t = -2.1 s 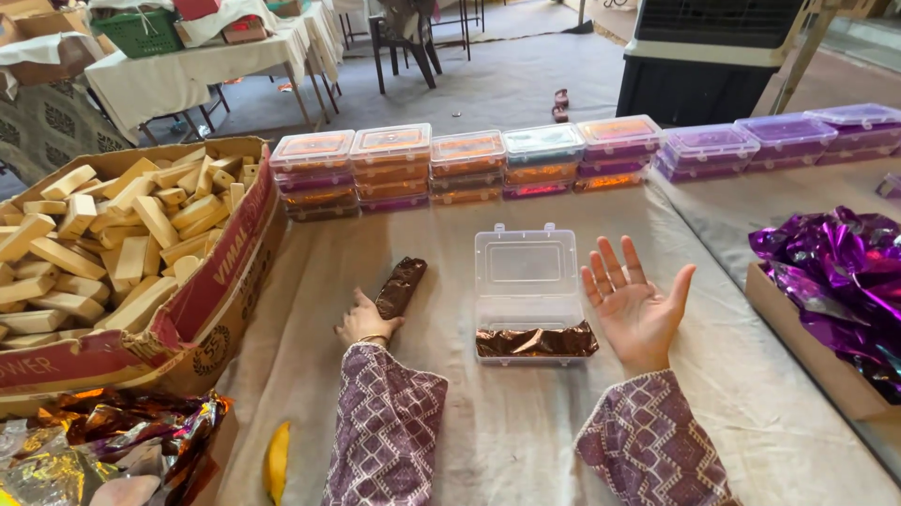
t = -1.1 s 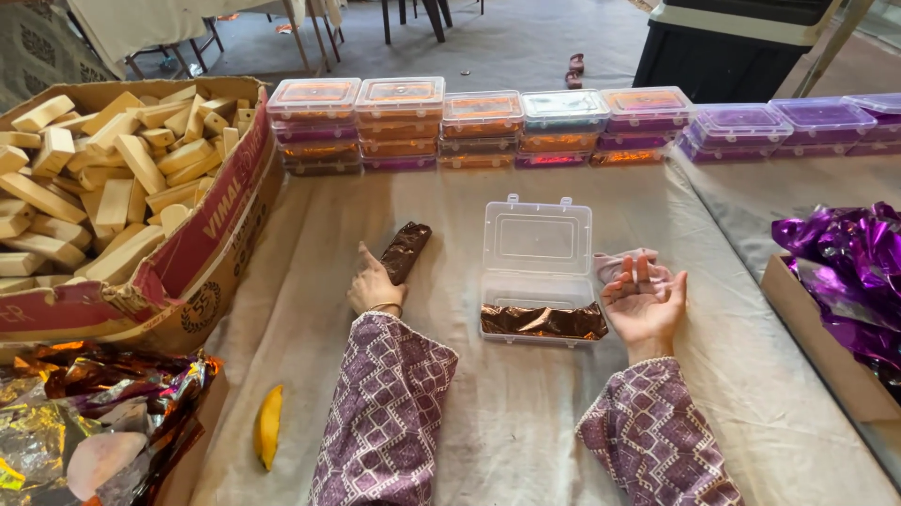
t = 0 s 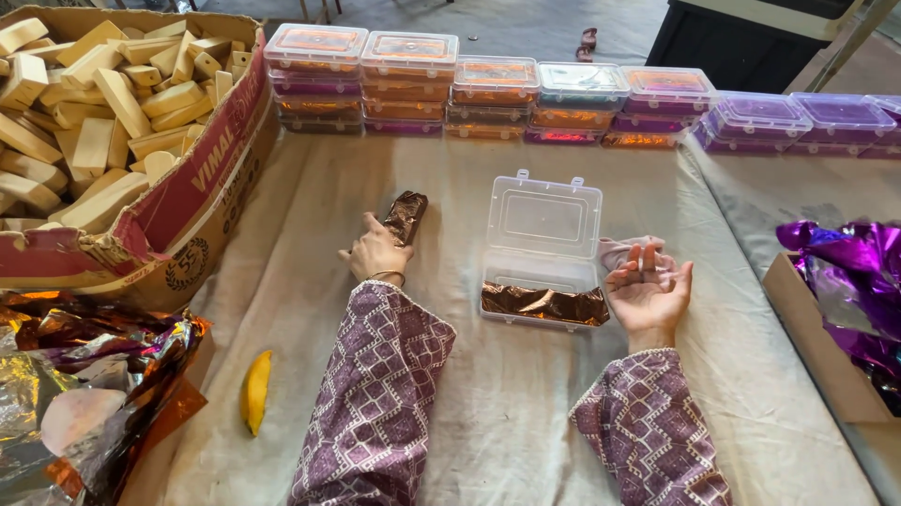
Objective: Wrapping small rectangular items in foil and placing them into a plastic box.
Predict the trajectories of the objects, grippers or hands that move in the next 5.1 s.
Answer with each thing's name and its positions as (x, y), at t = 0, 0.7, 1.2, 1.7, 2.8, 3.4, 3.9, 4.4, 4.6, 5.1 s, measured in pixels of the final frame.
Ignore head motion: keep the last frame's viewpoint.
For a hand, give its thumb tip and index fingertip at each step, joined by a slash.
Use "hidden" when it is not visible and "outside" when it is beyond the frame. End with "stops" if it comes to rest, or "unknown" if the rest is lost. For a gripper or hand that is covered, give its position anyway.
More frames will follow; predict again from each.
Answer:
brown foil-wrapped bar: (403, 221) (432, 205) (543, 242) (551, 269) (540, 270) (546, 270) (555, 275) stops
brown foil-wrapped bar: (543, 304) (543, 304) (543, 304) (543, 304) (543, 304) (543, 304) (551, 303) (561, 302) stops
left hand: (412, 253)/(368, 217) (428, 229)/(383, 191) (524, 269)/(500, 219) (529, 291)/(527, 240) (507, 274)/(512, 246) (501, 257)/(508, 253) (551, 271)/(542, 246) (566, 305)/(558, 261) stops
right hand: (695, 261)/(650, 246) (691, 259)/(649, 245) (675, 251)/(639, 246) (668, 248)/(638, 246) (589, 265)/(588, 253) (587, 280)/(586, 259) (595, 304)/(589, 282) (590, 296)/(590, 285) (595, 301)/(589, 283) (595, 282)/(603, 263)

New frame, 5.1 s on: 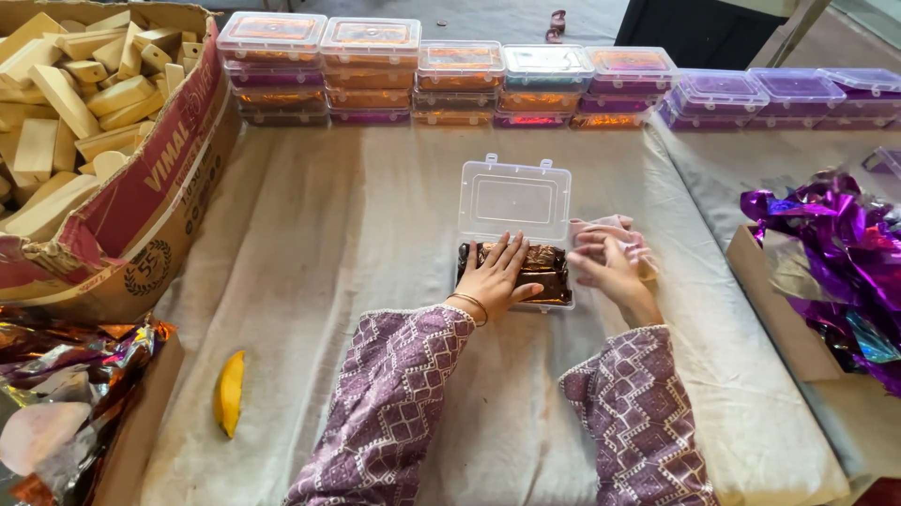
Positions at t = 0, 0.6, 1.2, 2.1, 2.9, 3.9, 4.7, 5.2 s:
brown foil-wrapped bar: (535, 260) (534, 260) (535, 259) (511, 254) (511, 254) hidden hidden hidden
brown foil-wrapped bar: (542, 285) (540, 287) (540, 287) (514, 280) (514, 280) hidden hidden hidden
left hand: (540, 288)/(527, 241) (540, 290)/(527, 243) (540, 291)/(527, 244) (447, 190)/(441, 181) (468, 261)/(455, 222) (498, 320)/(509, 243) (494, 303)/(503, 238) (494, 301)/(501, 258)
right hand: (568, 263)/(576, 245) (561, 263)/(566, 240) (560, 257)/(566, 240) (575, 246)/(575, 235) (564, 246)/(564, 227) (558, 258)/(548, 232) (530, 264)/(532, 233) (519, 269)/(520, 244)

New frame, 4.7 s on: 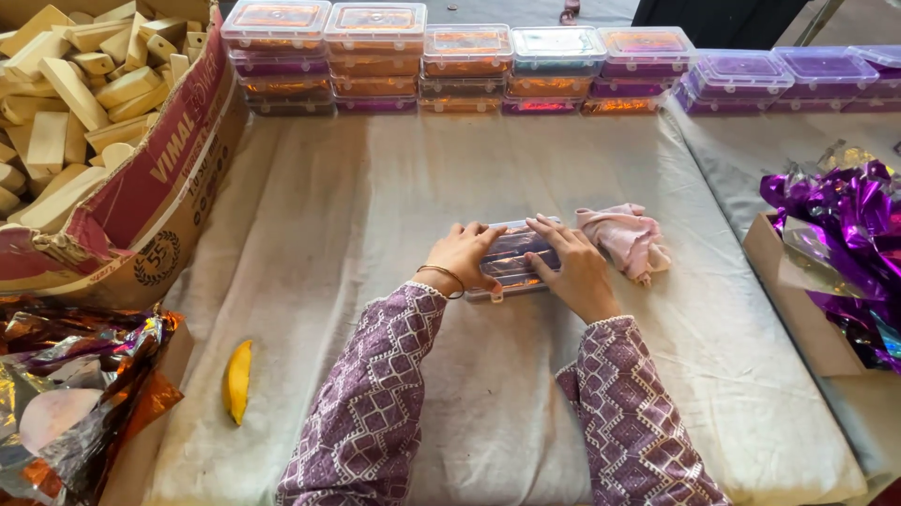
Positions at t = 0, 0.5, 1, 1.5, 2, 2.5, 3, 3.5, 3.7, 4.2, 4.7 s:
clear plastic box with hinged lid: (512, 260) (511, 258) (506, 254) (516, 237) (518, 233) (513, 232) (509, 229) (512, 227) (513, 231) (519, 231) (510, 231)
left hand: (495, 294)/(505, 228) (495, 292)/(503, 248) (486, 291)/(501, 243) (496, 250)/(500, 229) (503, 248)/(500, 228) (503, 250)/(501, 236) (503, 251)/(493, 248) (503, 249)/(496, 245) (501, 256)/(493, 240) (498, 250)/(503, 217) (495, 231)/(489, 206)
right hand: (530, 255)/(532, 223) (519, 260)/(520, 234) (516, 262)/(514, 237) (523, 262)/(518, 222) (527, 258)/(521, 221) (525, 258)/(518, 224) (518, 257)/(515, 223) (522, 256)/(519, 223) (520, 255)/(519, 218) (525, 253)/(518, 215) (517, 254)/(509, 216)

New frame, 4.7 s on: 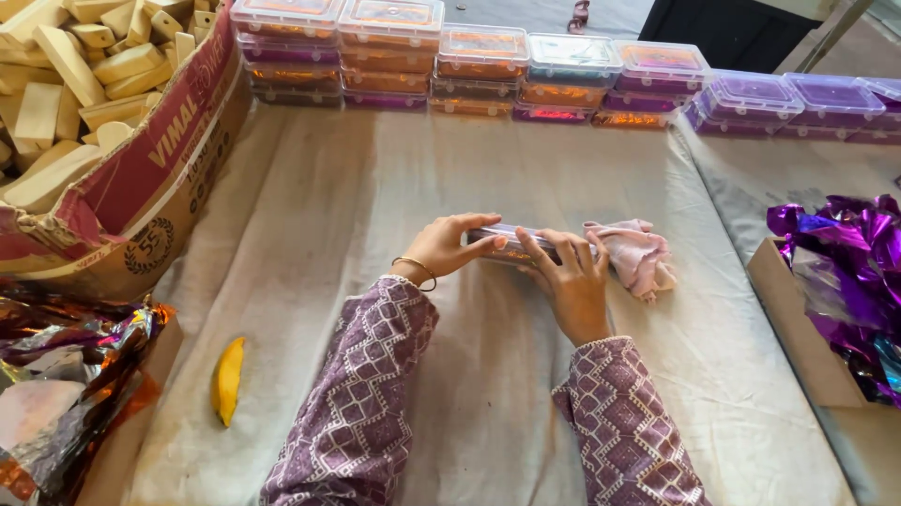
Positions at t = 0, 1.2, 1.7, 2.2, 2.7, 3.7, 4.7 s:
clear plastic box with hinged lid: (518, 243) (512, 259) (519, 262) (528, 264) (531, 265) (530, 264) (521, 271)
pink cloth: (635, 256) (635, 256) (615, 247) (495, 266) (499, 257) (501, 255) (548, 247)
left hand: (502, 242)/(496, 215) (502, 281)/(496, 255) (484, 300)/(480, 213) (477, 310)/(485, 215) (478, 313)/(481, 213) stops
right hand: (523, 267)/(518, 228) (513, 281)/(527, 248) (605, 258)/(615, 238) (499, 281)/(498, 265) (479, 281)/(480, 266) (501, 277)/(496, 252) (538, 269)/(539, 249)

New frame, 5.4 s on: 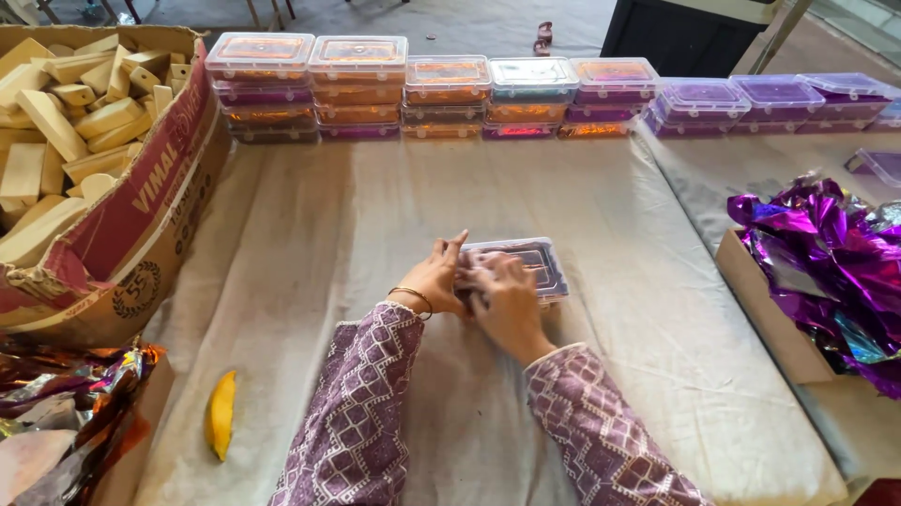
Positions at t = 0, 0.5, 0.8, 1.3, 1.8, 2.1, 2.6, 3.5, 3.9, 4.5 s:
pink cloth: (486, 268) (492, 253) (507, 235) (481, 276) (478, 266) (530, 240) (480, 279) (516, 241) (474, 272) (463, 270)
right hand: (476, 290)/(472, 268) (492, 276)/(491, 251) (509, 258)/(511, 239) (485, 276)/(488, 263) (477, 282)/(467, 269) (523, 250)/(526, 233) (492, 285)/(485, 278) (520, 255)/(515, 241) (474, 292)/(469, 285) (465, 297)/(455, 270)

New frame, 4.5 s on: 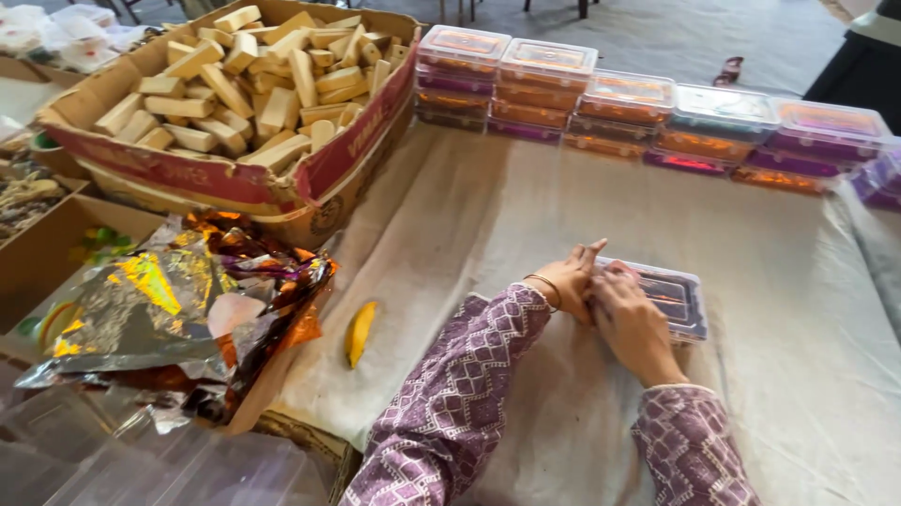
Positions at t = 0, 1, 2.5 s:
clear plastic box with hinged lid: (649, 301) (690, 322) (691, 80)
pink cloth: (610, 280) (757, 324) (760, 284)
left hand: (589, 331)/(602, 235) (632, 350)/(650, 272) (686, 108)/(729, 79)
right hand: (603, 306)/(601, 277) (760, 346)/(753, 326) (772, 300)/(769, 283)

